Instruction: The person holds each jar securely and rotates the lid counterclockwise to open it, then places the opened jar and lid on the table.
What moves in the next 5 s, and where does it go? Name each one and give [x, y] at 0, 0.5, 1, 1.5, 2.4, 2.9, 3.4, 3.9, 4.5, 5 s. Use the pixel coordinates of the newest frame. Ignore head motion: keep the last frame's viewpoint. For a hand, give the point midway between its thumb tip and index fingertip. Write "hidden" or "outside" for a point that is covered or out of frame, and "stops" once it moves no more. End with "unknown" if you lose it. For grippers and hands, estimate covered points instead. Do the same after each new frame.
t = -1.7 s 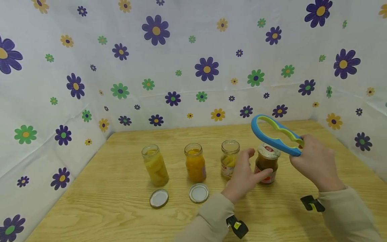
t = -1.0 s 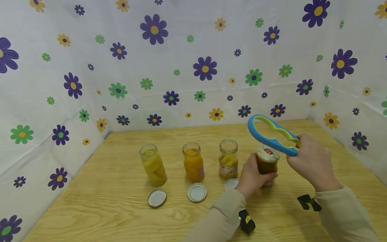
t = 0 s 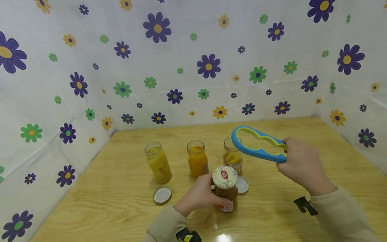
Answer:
blue and green jar opener: [270, 149] [246, 171] [244, 173] [243, 173] [245, 162] [235, 155] [234, 157] [238, 160] [242, 161] [244, 163]
glass jar of brown fruit: [226, 194] [221, 190] [220, 191] [220, 192] [216, 178] [209, 170] [208, 172] [212, 177] [218, 184] [219, 188]
white jar lid with red logo: [225, 177] [220, 171] [219, 171] [219, 172] [220, 156] [209, 148] [208, 150] [212, 158] [215, 160] [217, 164]
left hand: [223, 185] [217, 180] [216, 179] [217, 179] [214, 166] [212, 153] [210, 156] unknown
right hand: [271, 152] [251, 167] [248, 169] [248, 169] [252, 165] [245, 159] [243, 163] [246, 159] [251, 157] [250, 157]

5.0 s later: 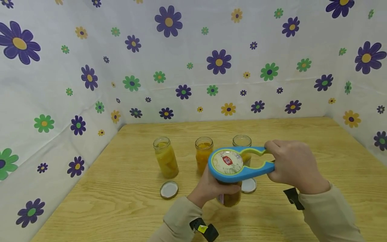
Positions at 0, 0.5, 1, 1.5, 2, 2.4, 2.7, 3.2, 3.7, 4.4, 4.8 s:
blue and green jar opener: [255, 161] [256, 164] [256, 163] [257, 157] [257, 158] [257, 160] [258, 160] [260, 160] [257, 160] [269, 161] [286, 164]
glass jar of brown fruit: [229, 186] [230, 190] [229, 186] [229, 181] [233, 183] [231, 183] [232, 183] [232, 184] [231, 184] [241, 189] [249, 190]
white jar lid with red logo: [227, 162] [228, 165] [229, 159] [231, 151] hidden hidden hidden [233, 157] [233, 150] [246, 151] [262, 152]
left hand: [230, 166] [229, 170] [230, 169] [230, 169] [232, 172] [231, 173] [232, 174] [231, 170] [230, 171] [237, 180] [245, 179]
right hand: [262, 157] [262, 158] [262, 160] [265, 160] [266, 163] [264, 166] [264, 166] [264, 167] [259, 166] [267, 166] [283, 168]

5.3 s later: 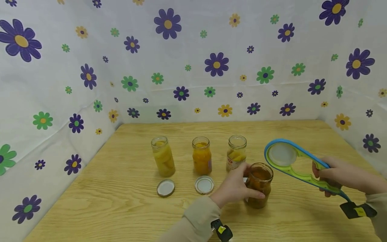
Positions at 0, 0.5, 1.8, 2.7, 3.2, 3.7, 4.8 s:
blue and green jar opener: [306, 167] [327, 179] [303, 192] [302, 192] [306, 182] [311, 171] [277, 145]
glass jar of brown fruit: [258, 186] [267, 180] [272, 156] stops
white jar lid with red logo: [282, 154] [301, 167] [279, 186] [276, 185] stops
left hand: [250, 178] [259, 173] [262, 151] [261, 148] [260, 148] [251, 154] [204, 169]
right hand: [300, 171] [323, 183] [309, 192] [306, 191] unknown

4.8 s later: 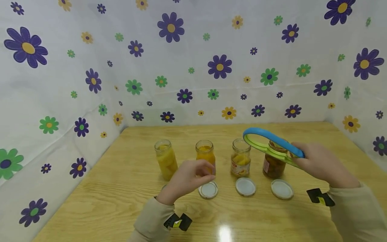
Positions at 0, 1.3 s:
blue and green jar opener: [282, 148] [317, 148]
right hand: [283, 156] [312, 155]

